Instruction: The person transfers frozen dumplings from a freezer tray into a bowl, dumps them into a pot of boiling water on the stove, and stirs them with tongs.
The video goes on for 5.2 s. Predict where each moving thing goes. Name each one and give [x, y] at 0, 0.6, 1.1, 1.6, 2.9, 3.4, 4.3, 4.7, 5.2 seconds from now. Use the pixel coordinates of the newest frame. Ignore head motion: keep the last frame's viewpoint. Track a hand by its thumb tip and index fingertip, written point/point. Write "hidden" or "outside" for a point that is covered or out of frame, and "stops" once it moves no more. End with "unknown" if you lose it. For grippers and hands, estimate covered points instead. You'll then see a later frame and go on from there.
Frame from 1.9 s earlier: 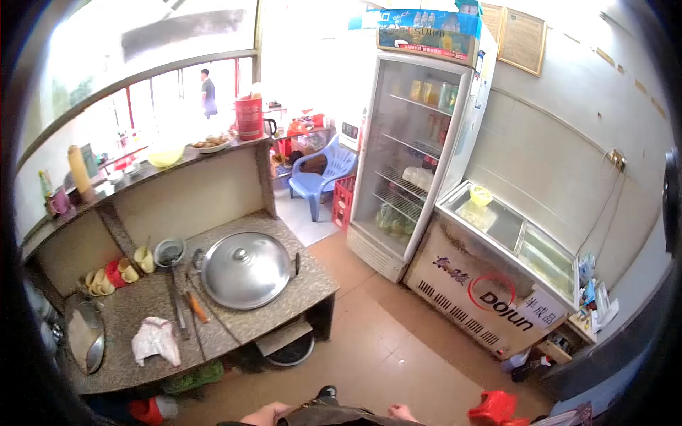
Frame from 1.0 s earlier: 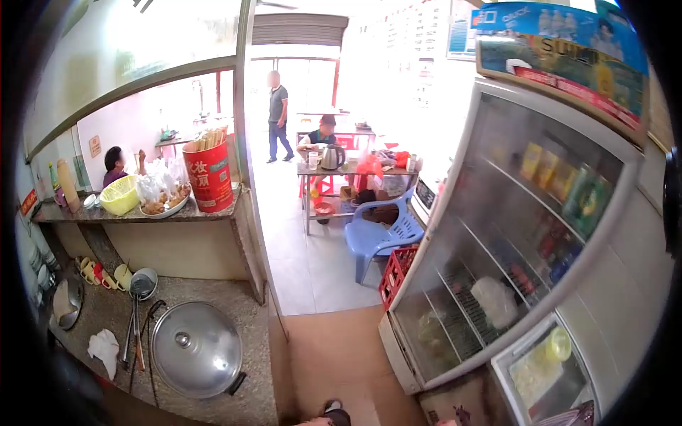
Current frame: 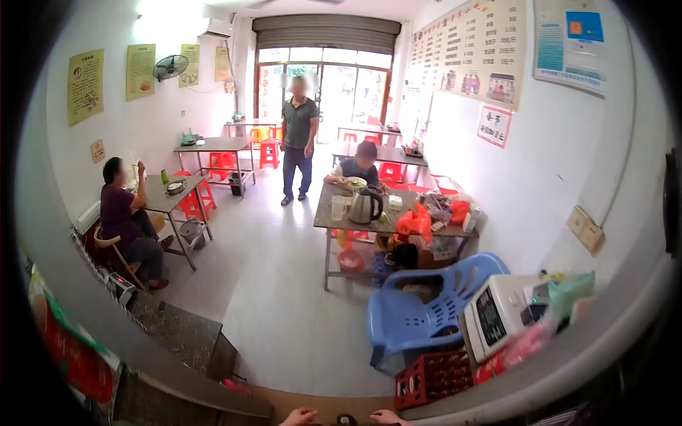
left hand: [313, 407]/[315, 410] [193, 159]/[202, 180] [219, 130]/[218, 137] [187, 133]/[189, 135] [219, 178]/[216, 184] [237, 154]/[236, 158] [262, 135]/[261, 137] [275, 129]/[274, 132] [278, 126]/[276, 128]
right hand: [368, 417]/[372, 416] [333, 319]/[335, 322] [318, 267]/[320, 270] [258, 230]/[259, 232] [237, 173]/[238, 176] [246, 167]/[250, 171] [278, 144]/[279, 146] [290, 139]/[291, 142] [300, 121]/[301, 123]

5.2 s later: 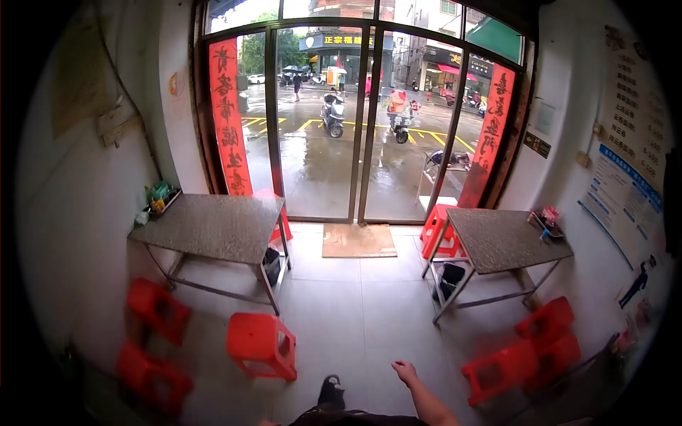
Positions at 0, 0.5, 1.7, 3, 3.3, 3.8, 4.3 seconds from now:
framed glass door: [410, 130] [410, 130] [406, 116] hidden hidden hidden hidden
left hand: [281, 415]/[277, 420] [333, 259]/[331, 263] [326, 167]/[324, 170] unknown
right hand: [392, 367]/[395, 367] [405, 313]/[412, 318] [360, 122]/[372, 120] unknown

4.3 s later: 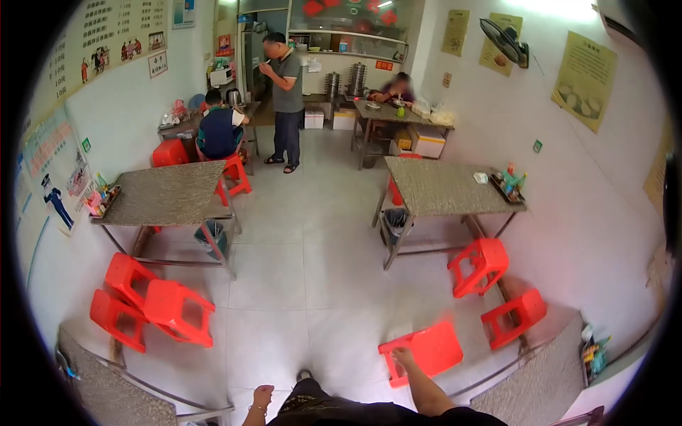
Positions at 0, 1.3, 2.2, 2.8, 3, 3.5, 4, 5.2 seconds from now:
large white dumpling: hidden hidden hidden hidden hidden [376, 97] [375, 96] [374, 67]
left hand: [275, 389]/[274, 389] [302, 171]/[298, 179] [333, 116]/[331, 119] [321, 109]/[320, 110] [325, 97]/[325, 99] [329, 98]/[328, 100] [335, 92]/[334, 94] [357, 80]/[357, 82]
right hand: [390, 352]/[392, 351] [348, 136]/[348, 138] [355, 113]/[355, 117] [356, 104]/[356, 106] [366, 100]/[367, 102] [376, 97]/[378, 99] [375, 96]/[376, 97] [376, 67]/[376, 67]

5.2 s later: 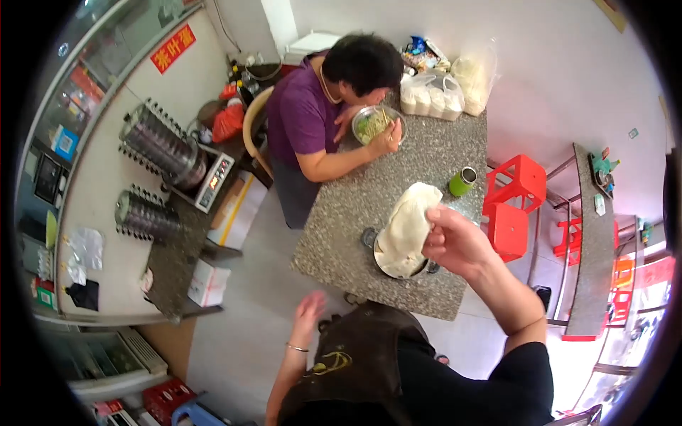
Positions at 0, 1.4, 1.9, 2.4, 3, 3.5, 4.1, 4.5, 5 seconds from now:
large white dumpling: [409, 222] outside [289, 416] [287, 391] [305, 379] [305, 386] [336, 397] [377, 407] [415, 377]
left hand: [314, 305]/[319, 297] [292, 420]/[253, 410] [288, 415]/[265, 406] [275, 387]/[271, 386] [290, 371]/[283, 358] [295, 391]/[285, 364] [326, 405]/[311, 379] [362, 412]/[356, 388] [387, 364]/[403, 354]
right hand: [429, 212]/[440, 220] outside/[315, 411] [311, 423]/outside [304, 394]/[300, 388] [314, 371]/[301, 353] [325, 388]/[312, 361] [370, 403]/[352, 366] [412, 405]/[398, 389] [443, 373]/[435, 350]

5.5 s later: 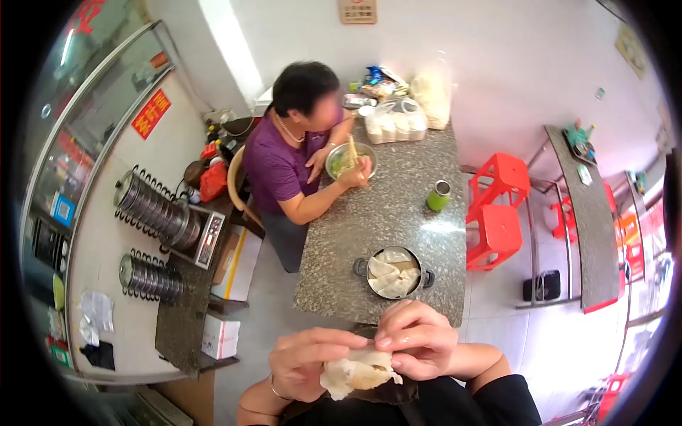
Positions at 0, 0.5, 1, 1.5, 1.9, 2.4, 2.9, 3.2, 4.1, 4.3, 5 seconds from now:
large white dumpling: [360, 371] [354, 409] [416, 422] [550, 365] [561, 342] [508, 324] [424, 312] [403, 298] [409, 301] [401, 329] [404, 365]
left hand: [350, 366]/[350, 348] [336, 396]/[354, 388] [391, 417]/[414, 409] [535, 371]/[550, 352] [551, 343]/[557, 331] [494, 323]/[510, 307] [395, 307]/[413, 292] [371, 299]/[386, 279] [384, 295]/[396, 276] [381, 319]/[394, 298] [375, 360]/[377, 353]
right hand: [380, 360]/[379, 342] [371, 407]/[382, 400] [421, 423]/[433, 416] [553, 367]/[559, 356] [570, 342]/[577, 330] [512, 335]/[521, 321] [426, 322]/[438, 310] [407, 310]/[418, 297] [415, 312]/[429, 297] [415, 335]/[430, 320] [415, 392]/[417, 383]

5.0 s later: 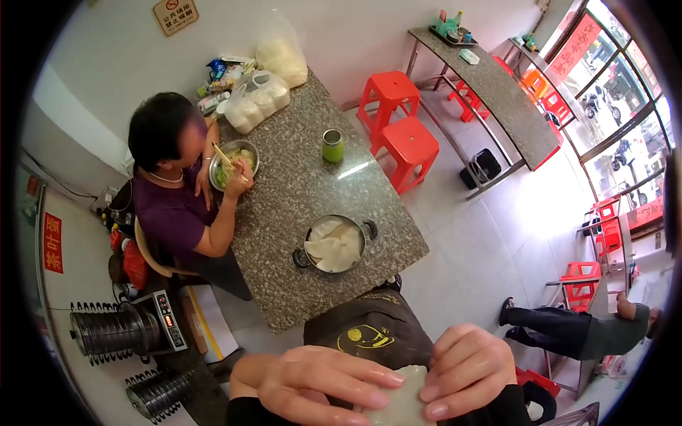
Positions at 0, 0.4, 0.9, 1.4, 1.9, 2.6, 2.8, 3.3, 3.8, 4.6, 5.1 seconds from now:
large white dumpling: [400, 402] [392, 390] [373, 345] [362, 302] [357, 306] [352, 293] [345, 288] [348, 281] [354, 278] [392, 377] [386, 425]
left hand: [361, 423]/[358, 414] [359, 391]/[353, 384] [339, 346]/[332, 327] [330, 321]/[324, 295] [326, 320]/[323, 301] [321, 307]/[321, 279] [316, 304]/[314, 275] [320, 304]/[321, 267] [328, 301]/[330, 263] [359, 370]/[358, 357] outside
right hand: [434, 410]/[429, 407] [411, 388]/[414, 375] [385, 339]/[386, 316] [379, 308]/[384, 286] [378, 314]/[384, 294] [375, 296]/[377, 282] [369, 297]/[373, 278] [369, 292]/[373, 271] [374, 291]/[377, 269] [405, 369]/[416, 358] outside

